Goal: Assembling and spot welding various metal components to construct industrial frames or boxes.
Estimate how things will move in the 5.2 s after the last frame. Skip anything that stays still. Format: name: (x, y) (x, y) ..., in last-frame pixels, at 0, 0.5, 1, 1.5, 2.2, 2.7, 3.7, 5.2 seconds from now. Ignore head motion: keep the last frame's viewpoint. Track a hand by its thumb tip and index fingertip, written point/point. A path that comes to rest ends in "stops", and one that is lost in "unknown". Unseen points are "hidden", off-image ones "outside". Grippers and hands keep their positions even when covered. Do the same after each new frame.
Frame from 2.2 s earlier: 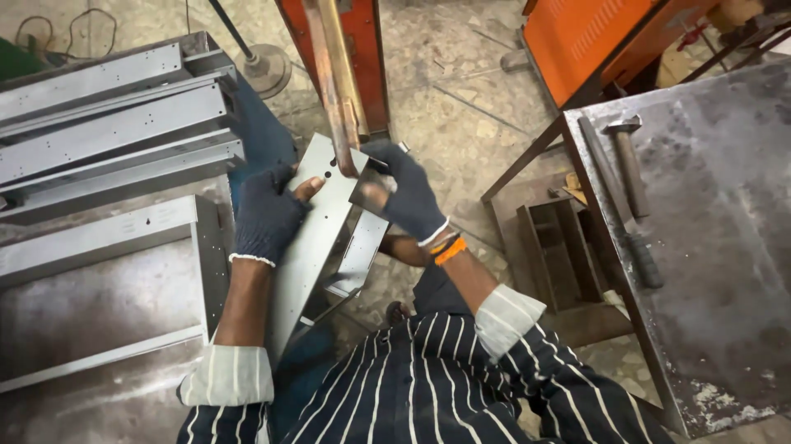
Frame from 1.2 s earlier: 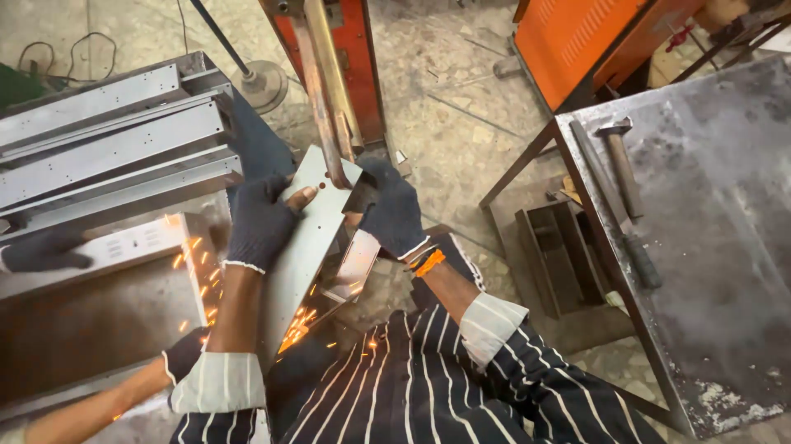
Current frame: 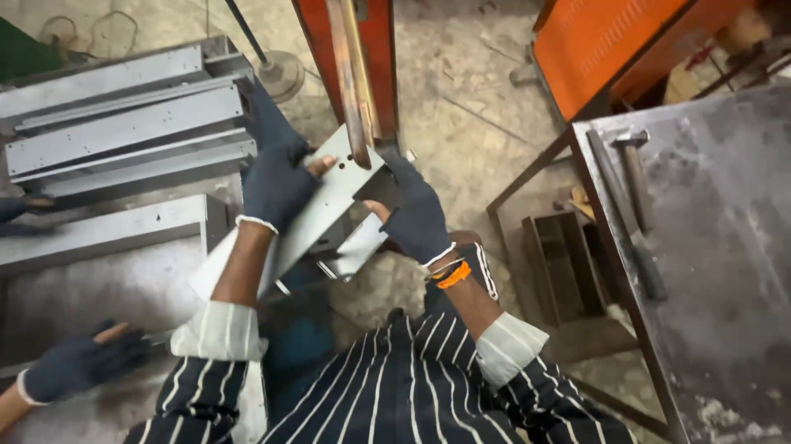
gray sheet-metal frame with vents: (309, 234) (309, 241) (332, 241) (334, 241) (334, 236) (327, 235) (317, 238) (387, 296)
left hand: (332, 160)/(312, 159) (333, 168)/(309, 167) (334, 168)/(312, 169) (338, 171)/(317, 172) (339, 167)/(316, 172) (341, 170)/(319, 176) (340, 178)/(312, 178) (415, 234)/(410, 257)
right hand: (371, 209)/(389, 161) (383, 199)/(386, 168) (390, 192)/(388, 157) (394, 189)/(387, 159) (392, 181)/(385, 158) (395, 183)/(390, 160) (392, 209)/(395, 173) (461, 301)/(467, 273)

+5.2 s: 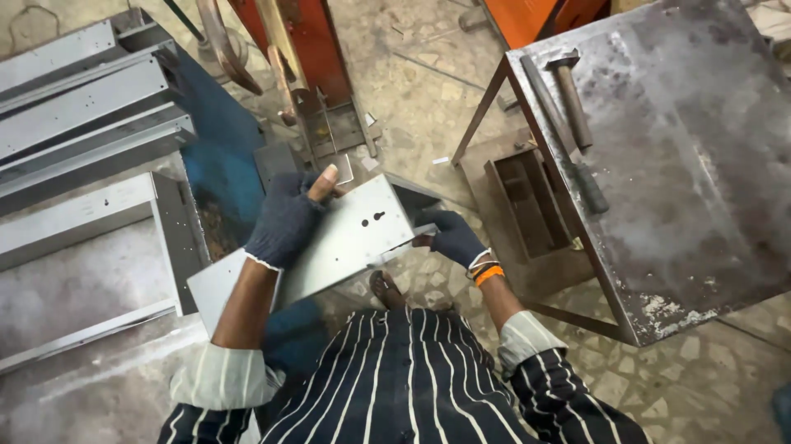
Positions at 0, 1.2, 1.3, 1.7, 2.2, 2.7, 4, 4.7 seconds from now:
gray sheet-metal frame with vents: (331, 244) (623, 299) (636, 270) (754, 149) outside outside outside outside
left hand: (335, 170)/(340, 198) (481, 120)/(508, 114) (489, 119)/(511, 110) (531, 99)/(533, 72) (573, 82)/(571, 58) (569, 77)/(563, 62) (622, 109)/(616, 99) (529, 98)/(528, 96)
right hand: (413, 244)/(417, 216) (592, 291)/(634, 289) (612, 269)/(674, 275) (744, 139)/outside (769, 42)/outside (772, 50)/outside outside (652, 43)/(657, 25)

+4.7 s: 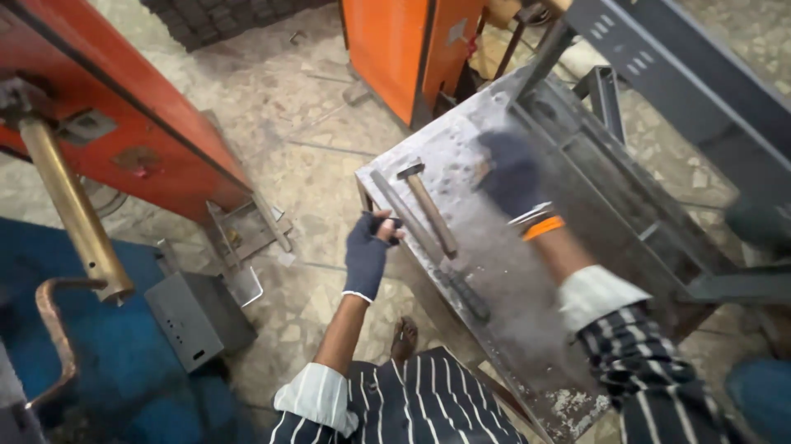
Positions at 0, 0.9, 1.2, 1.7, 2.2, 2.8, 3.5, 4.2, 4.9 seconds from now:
small flat metal strip: (349, 237) (349, 237) (349, 237) (349, 237) (347, 241) hidden hidden hidden (262, 285)
left hand: (387, 221)/(389, 215) (304, 239)/(306, 243) (312, 235)/(314, 236) (330, 232)/(328, 230) (328, 233)/(326, 231) (329, 242)/(326, 240) (270, 208)/(277, 197) (247, 205)/(265, 198) (232, 253)/(259, 229)
right hand: (481, 160)/(480, 142) (345, 241)/(345, 236) (345, 239)/(346, 229) (358, 261)/(354, 248) (354, 257)/(349, 241) (356, 250)/(354, 247) (280, 221)/(277, 214) (257, 207)/(250, 197) (284, 255)/(270, 250)

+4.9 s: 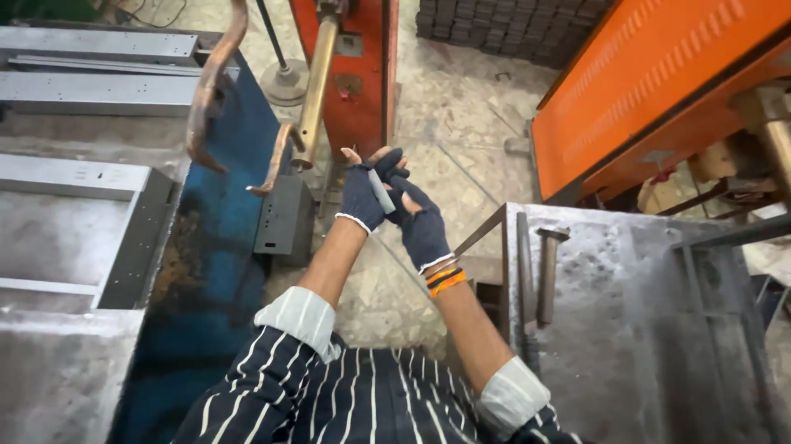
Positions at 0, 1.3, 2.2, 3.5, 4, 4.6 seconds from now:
gray sheet-metal frame with vents: (72, 232) (72, 232) (89, 245) (415, 273) (356, 251) (340, 240)
small flat metal strip: (381, 191) outside hidden hidden hidden outside
left hand: (342, 148)/(389, 147) (174, 183)/(194, 195) (207, 237)/(208, 238) (361, 279)/(365, 295) (271, 256)/(280, 274) (245, 253)/(261, 265)
right hand: (409, 191)/(394, 174) (182, 197)/(180, 209) (275, 235)/(273, 239) (372, 226)/(365, 218) (271, 182)/(273, 185) (222, 209)/(258, 144)

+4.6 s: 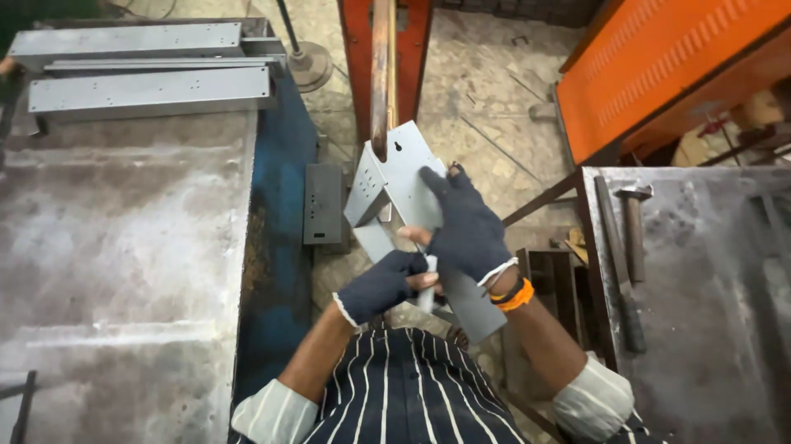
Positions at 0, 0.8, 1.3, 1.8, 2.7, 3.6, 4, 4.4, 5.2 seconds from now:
gray sheet-metal frame with vents: (423, 234) (417, 223) (394, 209) (384, 204) (415, 228) (383, 225) (393, 224) (421, 229) (416, 210)
small flat metal strip: (428, 284) (372, 175) (377, 173) hidden hidden hidden hidden hidden hidden
left hand: (433, 273)/(436, 280) (352, 167)/(352, 157) (365, 156)/(372, 139) (383, 163)/(375, 145) (384, 161)/(353, 122) (379, 159)/(374, 136) (369, 156)/(379, 137) (376, 155)/(382, 141) (373, 168)/(380, 150)

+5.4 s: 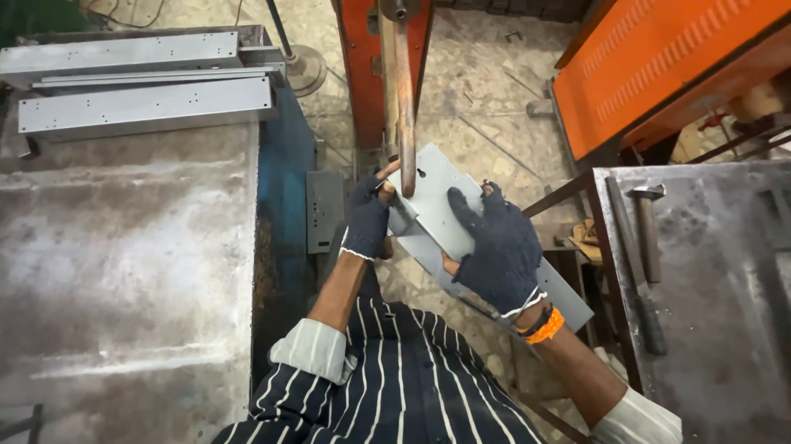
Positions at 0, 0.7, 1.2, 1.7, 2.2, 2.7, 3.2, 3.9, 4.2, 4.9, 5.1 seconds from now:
gray sheet-metal frame with vents: (476, 244) (477, 244) (476, 246) (477, 243) (478, 243) (477, 246) (468, 238) (474, 242) (485, 246) (478, 275) (494, 292)
left hand: (397, 184)/(401, 167) (395, 181)/(397, 170) (429, 227)/(399, 170) (411, 200)/(395, 166) (417, 204)/(395, 167) (412, 202)/(394, 172) (421, 205)/(360, 131) (431, 207)/(369, 137) (436, 212)/(395, 156) (427, 230)/(410, 181) (435, 251)/(413, 194)
right hand: (446, 257)/(452, 190) (445, 265)/(453, 192) (443, 262)/(452, 192) (442, 260)/(452, 192) (440, 257)/(453, 191) (446, 262)/(455, 190) (436, 248)/(455, 181) (443, 252)/(454, 186) (452, 257)/(462, 194) (445, 284)/(476, 218) (453, 292)/(489, 234)

